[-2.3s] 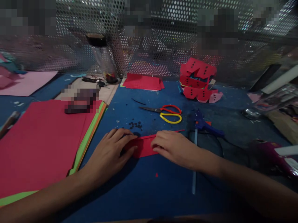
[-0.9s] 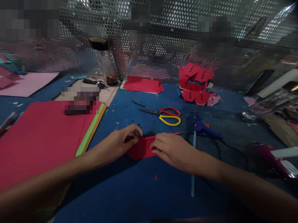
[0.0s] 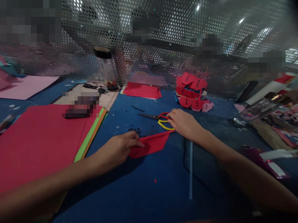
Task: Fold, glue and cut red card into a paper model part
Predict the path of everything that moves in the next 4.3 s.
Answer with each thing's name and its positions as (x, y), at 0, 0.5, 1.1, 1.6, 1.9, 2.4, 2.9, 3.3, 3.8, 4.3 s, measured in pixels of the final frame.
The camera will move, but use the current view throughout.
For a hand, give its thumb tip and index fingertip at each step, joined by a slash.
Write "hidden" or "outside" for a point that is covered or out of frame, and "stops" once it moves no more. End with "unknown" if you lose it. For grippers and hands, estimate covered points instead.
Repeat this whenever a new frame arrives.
folded red card piece: (146, 146) (145, 145) (132, 122) (130, 117) (135, 122) (137, 124) stops
red and yellow handled scissors: (159, 118) (159, 117) (181, 129) (171, 143) (167, 147) stops
left hand: (129, 144)/(144, 148) (127, 142)/(142, 147) (117, 124)/(130, 125) (114, 121)/(125, 120) (120, 126)/(131, 126) (120, 129)/(134, 128) stops
right hand: (169, 121)/(168, 119) (167, 120)/(167, 117) (171, 136)/(169, 138) (164, 151)/(174, 155) (160, 156)/(172, 158) (158, 157)/(171, 159) (158, 158)/(171, 159) (157, 158)/(171, 159) (157, 158)/(171, 161) (158, 158)/(173, 160)

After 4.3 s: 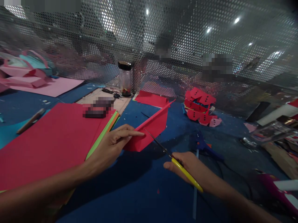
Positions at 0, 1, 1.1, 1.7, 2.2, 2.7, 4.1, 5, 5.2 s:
folded red card piece: (147, 131) (146, 132) (146, 132) (142, 124) (147, 142) (152, 162) (151, 160) stops
red and yellow handled scissors: (172, 159) (172, 158) (172, 158) (185, 147) (171, 121) stops
left hand: (132, 134)/(144, 135) (135, 133)/(144, 135) (135, 133)/(143, 135) (130, 127)/(138, 128) (137, 139)/(135, 137) (143, 153)/(145, 150) (143, 165)/(149, 160) (146, 168)/(150, 162) (147, 166)/(150, 162)
right hand: (163, 167)/(178, 172) (164, 165)/(178, 170) (165, 164)/(177, 170) (178, 151)/(187, 154) (174, 124)/(176, 122) (183, 137)/(180, 135) (163, 151)/(164, 151) (155, 172)/(158, 166) (157, 169)/(158, 167)

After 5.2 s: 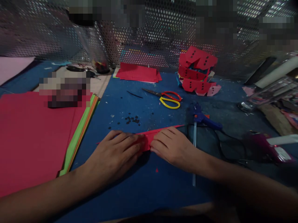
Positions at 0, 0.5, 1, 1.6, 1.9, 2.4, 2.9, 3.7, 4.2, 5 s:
left hand: (140, 151)/(145, 145) (138, 146)/(146, 141) (134, 148)/(147, 142) (142, 152)/(147, 146) (142, 152)/(147, 145) (142, 153)/(150, 143) stops
right hand: (153, 151)/(154, 147) (151, 153)/(153, 147) (154, 148)/(155, 147) (158, 143)/(159, 146) (158, 142)/(160, 145) (158, 143)/(160, 146) (154, 144)/(159, 147) (156, 142)/(159, 147) stops

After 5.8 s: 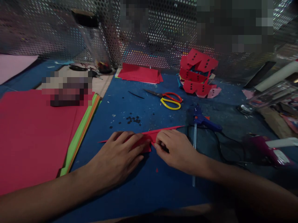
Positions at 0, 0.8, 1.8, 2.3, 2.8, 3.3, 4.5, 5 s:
right hand: (157, 144)/(160, 148) (155, 147)/(150, 144) (159, 153)/(157, 152) (157, 153)/(153, 149) (158, 151)/(159, 150) (157, 151)/(158, 150) (157, 151)/(157, 148) (158, 153)/(160, 151)

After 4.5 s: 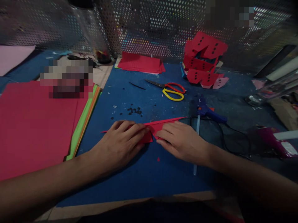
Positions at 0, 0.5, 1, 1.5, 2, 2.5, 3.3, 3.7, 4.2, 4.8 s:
left hand: (143, 142)/(150, 130) (141, 142)/(149, 131) (142, 142)/(149, 131) (143, 142)/(149, 131) (143, 143)/(149, 131) (143, 142)/(149, 132) (142, 143)/(149, 132) (142, 142)/(148, 132) (142, 141)/(148, 134) (139, 137)/(143, 137)
right hand: (158, 141)/(159, 139) (159, 143)/(161, 142) (158, 145)/(158, 141) (159, 143)/(159, 139) (156, 145)/(154, 135) (155, 143)/(156, 137) (158, 145)/(158, 139) (162, 133)/(160, 130) (163, 125)/(160, 123) (165, 131)/(164, 131)

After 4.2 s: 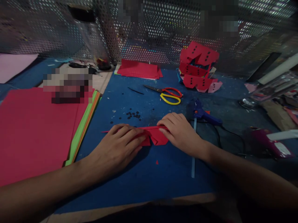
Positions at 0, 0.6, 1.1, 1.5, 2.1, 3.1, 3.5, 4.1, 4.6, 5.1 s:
folded red card piece: (149, 134) (149, 136) (149, 132) (149, 131) (150, 133) (149, 143) stops
left hand: (140, 145)/(147, 138) (138, 141)/(142, 141) (135, 140)/(141, 140) (139, 141)/(143, 137) (138, 138)/(143, 132) (139, 138)/(138, 140) (138, 137)/(137, 139) (138, 136)/(136, 139) (137, 136)/(135, 139) (138, 140)/(138, 142)
right hand: (161, 129)/(159, 127) (163, 134)/(162, 134) (165, 134)/(161, 130) (163, 135)/(160, 133) (161, 134)/(160, 131) (147, 136)/(147, 136) (146, 138)/(147, 136) (147, 136)/(148, 136) (148, 135)/(148, 134) (150, 135)/(148, 135)

